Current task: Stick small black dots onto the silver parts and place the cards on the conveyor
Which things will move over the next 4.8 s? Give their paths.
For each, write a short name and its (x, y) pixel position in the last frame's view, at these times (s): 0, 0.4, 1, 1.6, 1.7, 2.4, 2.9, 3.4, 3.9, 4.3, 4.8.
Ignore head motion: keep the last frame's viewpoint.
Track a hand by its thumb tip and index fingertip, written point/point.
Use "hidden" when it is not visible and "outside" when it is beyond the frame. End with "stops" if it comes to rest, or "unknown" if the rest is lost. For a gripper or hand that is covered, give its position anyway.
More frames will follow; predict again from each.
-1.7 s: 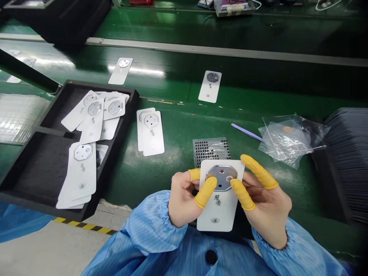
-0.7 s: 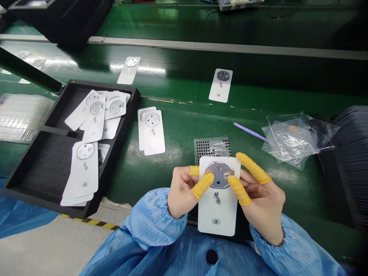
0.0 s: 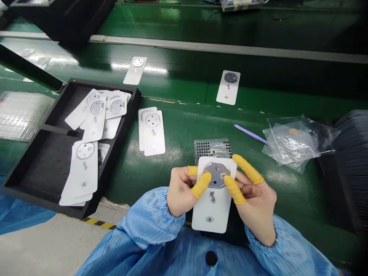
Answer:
white card with silver octagon: (213, 195) (207, 188) (188, 161) (153, 135) stops
white card with silver octagon: (228, 87) (228, 87) (235, 87) (236, 84) (236, 84) (185, 175) (205, 187) (205, 187) (205, 187) (184, 169) (156, 147)
clear sheet of black dots: (213, 152) (213, 152) (213, 152) (213, 152) (213, 152) (215, 156) (216, 164) (211, 159) (213, 160) (210, 170) (222, 170)
left hand: (219, 179)/(214, 188) (210, 168)/(210, 174) (181, 143)/(182, 148) (152, 125)/(141, 114) (165, 134)/(155, 120) (190, 165)/(190, 163) (216, 179)/(217, 178) (207, 180)/(212, 176) (204, 184)/(209, 182) (182, 166)/(181, 151) (155, 143)/(154, 140)
right hand: (225, 180)/(236, 157) (222, 169)/(224, 147) (224, 103)/(238, 91) unknown

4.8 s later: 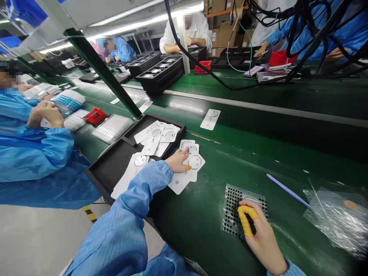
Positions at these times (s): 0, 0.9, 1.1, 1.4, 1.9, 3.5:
white card with silver octagon: (186, 172) (234, 220) (247, 237) (250, 240) (236, 216) (214, 213)
left hand: (189, 168)/(188, 165) (238, 217)/(235, 208) (252, 239)/(255, 237) (254, 241)/(254, 246) (232, 212)/(230, 194) (213, 214)/(209, 189)
right hand: (246, 218)/(240, 212) (266, 228)/(269, 222) (264, 247)/(263, 230) (267, 252)/(261, 228) (258, 239)/(259, 216) (253, 228)/(253, 221)

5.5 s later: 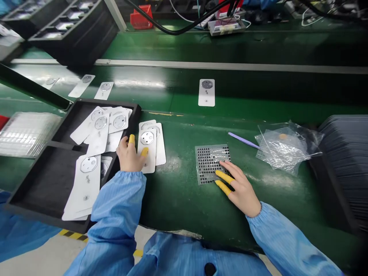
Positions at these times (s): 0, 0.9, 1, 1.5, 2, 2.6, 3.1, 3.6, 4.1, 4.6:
white card with silver octagon: (207, 92) (201, 95) (188, 108) (201, 176) (201, 176) (201, 176) (201, 176) (188, 181) (211, 188) (206, 181)
clear sheet of black dots: (213, 163) (221, 163) (226, 161) (214, 167) (215, 164) (213, 167) (214, 168) (218, 165) stops
left hand: (148, 148)/(139, 142) (200, 101)/(195, 84) (191, 118)/(191, 103) (212, 184)/(208, 181) (207, 189)/(213, 182) (203, 187)/(209, 181) (202, 186)/(207, 179) (190, 192)/(179, 167) (213, 204)/(208, 179) (210, 201)/(208, 175)
right hand: (221, 183)/(216, 172) (233, 178)/(232, 169) (239, 178)/(239, 169) (224, 187)/(223, 176) (216, 191)/(209, 182) (211, 183)/(206, 178) (210, 181)/(205, 178) (216, 183)/(213, 178) (222, 191)/(221, 179) (215, 200)/(212, 176)

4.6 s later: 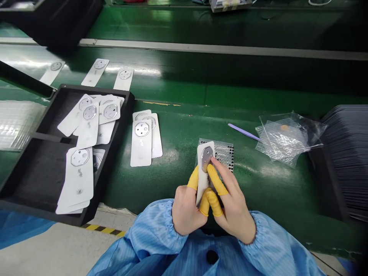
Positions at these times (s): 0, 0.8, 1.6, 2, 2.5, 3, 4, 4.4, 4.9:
white card with silver octagon: (205, 173) (198, 186) (206, 197) (206, 197) (183, 181) (208, 179) (143, 142) (138, 145) (138, 145)
clear sheet of black dots: (219, 156) (219, 156) (214, 159) (211, 156) (213, 156) (213, 156) (213, 156) (216, 156) (210, 153)
left hand: (208, 193)/(206, 167) (202, 176)/(202, 183) (209, 180)/(209, 174) (207, 181)/(210, 177) (187, 179)/(178, 152) (208, 188)/(207, 183) (143, 144)/(135, 133) (200, 170)/(190, 155) (209, 176)/(208, 171)
right hand: (213, 192)/(211, 168) (210, 187)/(211, 171) (225, 180)/(218, 172) (214, 180)/(209, 174) (218, 170)/(216, 166) (218, 187)/(216, 173) (218, 174)/(218, 158) (222, 174)/(218, 165) (215, 178)/(209, 174)

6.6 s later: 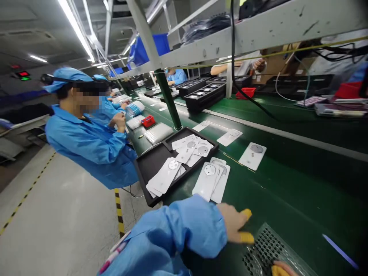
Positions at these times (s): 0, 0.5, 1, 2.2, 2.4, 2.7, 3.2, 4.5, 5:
white card with silver octagon: (253, 156) (260, 156) (266, 218) (293, 267) (286, 265) (253, 222) (258, 261) hidden hidden
clear sheet of black dots: (275, 255) (275, 255) (275, 255) (275, 255) (275, 255) (275, 255) (308, 262) hidden hidden
left hand: (258, 243)/(253, 217) (261, 161)/(254, 152) (270, 220)/(271, 209) outside outside (252, 239)/(237, 198) outside/(267, 268) unknown

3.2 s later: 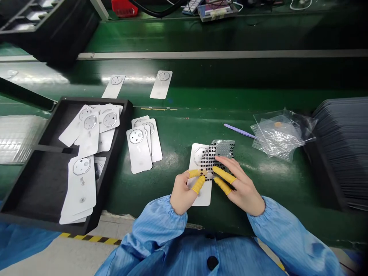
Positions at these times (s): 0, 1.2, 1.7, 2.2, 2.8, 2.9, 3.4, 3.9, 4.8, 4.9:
white card with silver octagon: (200, 175) hidden hidden (229, 194) (232, 183) (231, 182) (232, 179) (225, 181) (211, 198) (188, 182)

